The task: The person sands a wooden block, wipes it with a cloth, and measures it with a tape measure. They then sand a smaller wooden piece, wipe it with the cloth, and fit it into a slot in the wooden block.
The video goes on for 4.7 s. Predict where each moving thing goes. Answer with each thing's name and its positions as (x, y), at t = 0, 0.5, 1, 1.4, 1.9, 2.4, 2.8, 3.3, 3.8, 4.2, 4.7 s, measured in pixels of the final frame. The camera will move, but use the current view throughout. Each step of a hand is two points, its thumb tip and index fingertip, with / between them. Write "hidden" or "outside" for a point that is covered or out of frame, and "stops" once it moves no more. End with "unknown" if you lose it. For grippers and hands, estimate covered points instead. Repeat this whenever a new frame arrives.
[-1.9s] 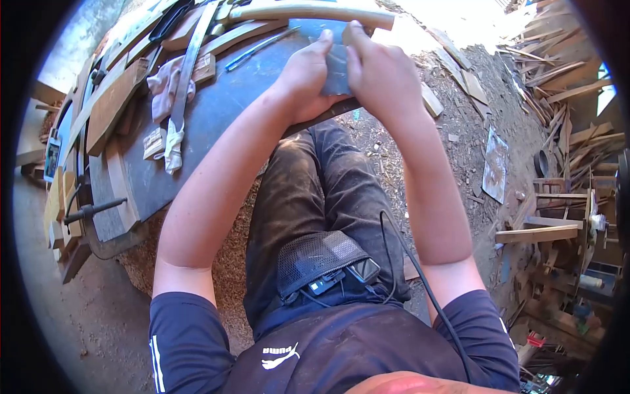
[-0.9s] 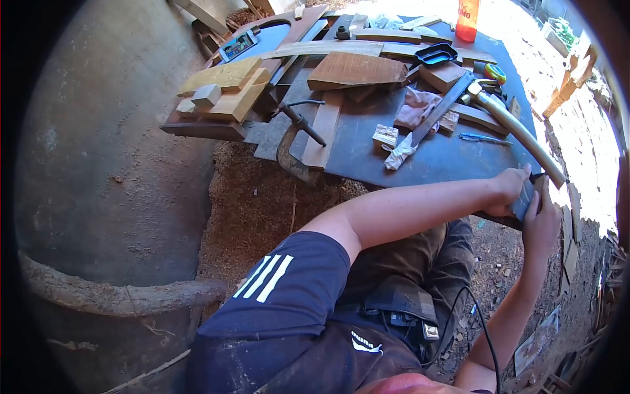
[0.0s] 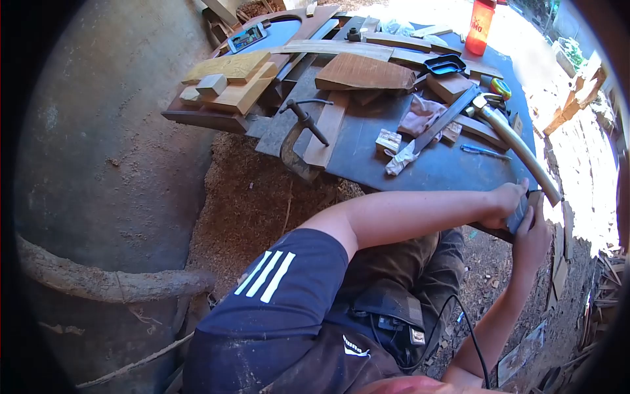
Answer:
small wooden block: (534, 201) (532, 207) (535, 217) (532, 210) (528, 202) (524, 210) (523, 206) (514, 219) (528, 203) (528, 191) (522, 198)
left hand: (525, 180)/(532, 205) (522, 196)/(527, 209) (527, 181)/(535, 205) (527, 205)/(526, 208) (528, 172)/(541, 203) (525, 170)/(537, 207) (525, 168)/(537, 206) (523, 163)/(538, 200) (528, 167)/(542, 203) (523, 167)/(537, 197) (519, 164)/(534, 199)
right hand: (530, 213)/(538, 197) (524, 220)/(534, 206) (527, 230)/(539, 216) (520, 214)/(530, 198) (521, 207)/(536, 191) (515, 222)/(522, 206) (521, 207)/(526, 190) (500, 239)/(513, 220) (525, 216)/(537, 198) (520, 204)/(532, 184) (514, 215)/(528, 193)

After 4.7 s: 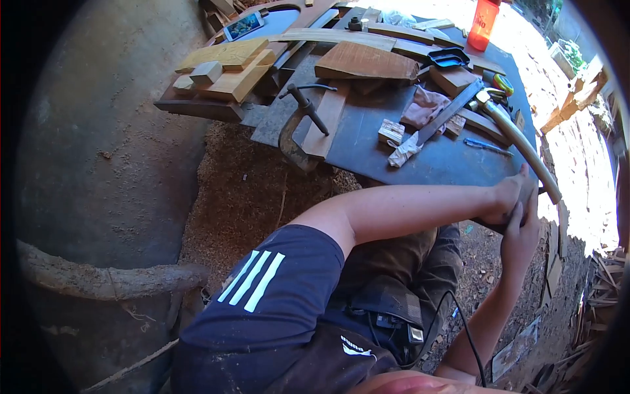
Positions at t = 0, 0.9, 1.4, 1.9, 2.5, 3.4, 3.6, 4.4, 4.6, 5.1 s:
small wooden block: (526, 195) (530, 190) (523, 198) (519, 207) (524, 205) (530, 202) (527, 202) (533, 198) (527, 213) (528, 214)
left hand: (522, 161)/(536, 196) (529, 162)/(538, 196) (529, 161)/(542, 197) (528, 160)/(540, 196) (528, 162)/(541, 195) (539, 192)/(540, 202) (537, 177)/(541, 206) (534, 180)/(540, 202) (530, 174)/(538, 197) (533, 181)/(540, 195)
right hand: (517, 211)/(531, 190) (524, 195)/(539, 180) (518, 206)/(539, 190) (506, 220)/(532, 201) (521, 216)/(539, 192) (527, 212)/(538, 184) (523, 215)/(536, 189) (530, 208)/(543, 189) (524, 226)/(538, 206) (526, 221)/(540, 200)

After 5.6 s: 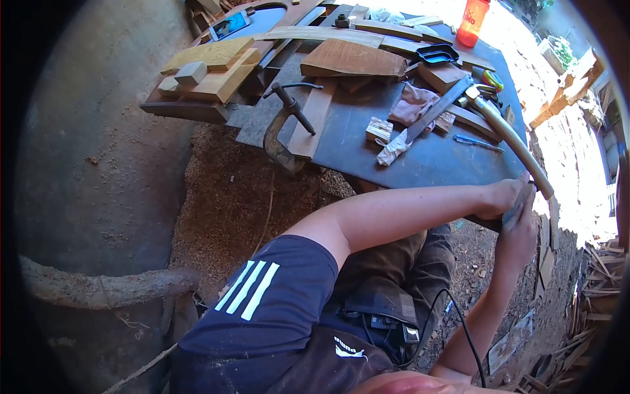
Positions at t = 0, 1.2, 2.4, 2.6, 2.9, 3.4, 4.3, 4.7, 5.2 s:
gray sandpaper piece: (512, 212) (508, 215) (512, 213) (510, 203) (514, 210) (515, 208) (510, 198) (511, 203) (513, 208)
small wooden block: (523, 200) (518, 212) (525, 189) (526, 185) (515, 228) (510, 253) (522, 193) (521, 204) (532, 183)
left hand: (530, 184)/(531, 194) (523, 164)/(530, 193) (528, 178)/(524, 205) (527, 172)/(536, 197) (525, 171)/(533, 196) (525, 166)/(532, 200) (526, 162)/(528, 205) stops
right hand: (518, 205)/(530, 189) (519, 220)/(529, 203) (514, 218)/(527, 200) (523, 196)/(535, 182) (512, 235)/(530, 215) (510, 262)/(527, 243) (516, 211)/(527, 195) (514, 209)/(526, 190) (530, 188)/(537, 178)

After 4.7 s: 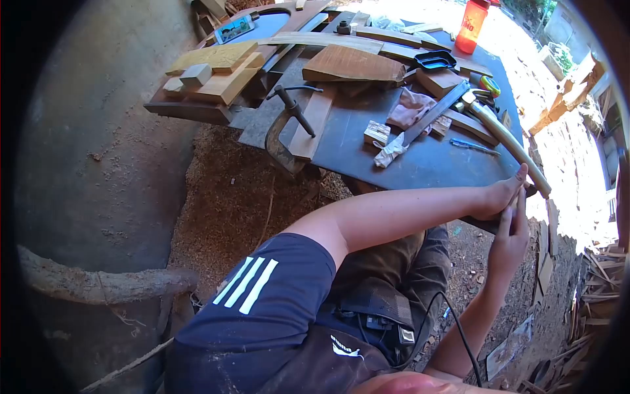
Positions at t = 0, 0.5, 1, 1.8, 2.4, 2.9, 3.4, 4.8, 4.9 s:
gray sandpaper piece: (507, 204) (509, 209) hidden hidden (501, 201) (506, 193) (504, 192) stops
small wooden block: (516, 205) (527, 184) (519, 188) (509, 204) hidden hidden hidden (523, 173) (520, 176)
left hand: (523, 163)/(529, 189) (524, 164)/(536, 196) (526, 180)/(527, 179) (515, 159)/(524, 184) (507, 150)/(518, 189) (511, 155)/(524, 185) (514, 156)/(526, 184) (512, 154)/(526, 181) (508, 152)/(524, 182)
right hand: (509, 209)/(521, 191) (525, 189)/(533, 179) (511, 195)/(527, 180) (506, 204)/(518, 177) (508, 199)/(516, 175) (513, 215)/(526, 191) (512, 199)/(524, 175) (515, 191)/(532, 174) (509, 196)/(528, 176)

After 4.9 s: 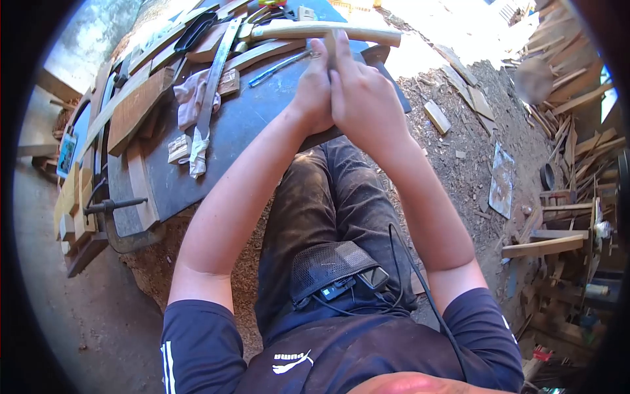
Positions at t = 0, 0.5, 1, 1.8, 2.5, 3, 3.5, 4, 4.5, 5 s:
gray sandpaper piece: (333, 82) (335, 83) hidden hidden hidden hidden (349, 83) (351, 79) (355, 82) (360, 85)
small wooden block: (332, 51) (336, 64) (333, 100) (340, 75) (340, 69) (339, 65) (340, 96) (361, 129) (414, 134) (392, 121)
left hand: (307, 41)/(359, 50) (315, 39)/(365, 54) (315, 36)/(353, 49) (319, 37)/(365, 58) (323, 36)/(361, 52) (318, 40)/(364, 58) (320, 38)/(364, 63) (314, 36)/(360, 57) (328, 32)/(379, 60) (339, 36)/(392, 64)
right hand: (336, 82)/(344, 43) (343, 96)/(343, 52) (340, 109)/(320, 68) (347, 94)/(330, 55) (341, 84)/(326, 46) (344, 92)/(346, 55) (345, 115)/(343, 73) (376, 144)/(375, 106) (430, 153)/(423, 122) (396, 146)/(399, 114)

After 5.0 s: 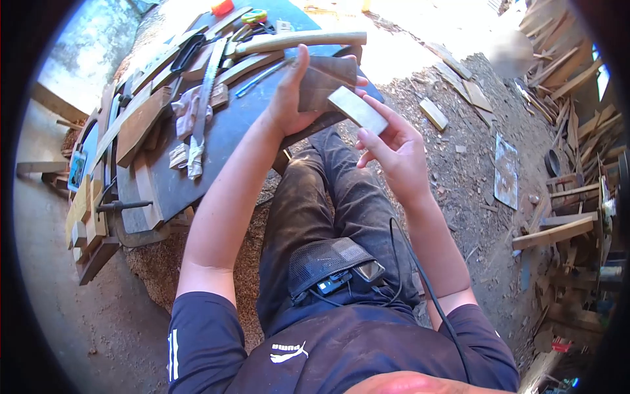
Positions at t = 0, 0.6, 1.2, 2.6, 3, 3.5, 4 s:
small wooden block: (357, 110) (318, 76) (325, 92) (336, 73) (329, 77) (366, 60) (353, 77)
left hand: (299, 43)/(356, 60) (332, 71)/(347, 65) (294, 51)/(343, 55) (298, 44)/(348, 61) (292, 45)/(340, 54) (296, 44)/(341, 62) (294, 42)/(343, 51)
right hand: (363, 132)/(365, 103) (321, 98)/(327, 82) (312, 97)/(327, 85) (322, 80)/(331, 70) (321, 85)/(326, 75) (351, 71)/(352, 55) (347, 72)/(358, 64)

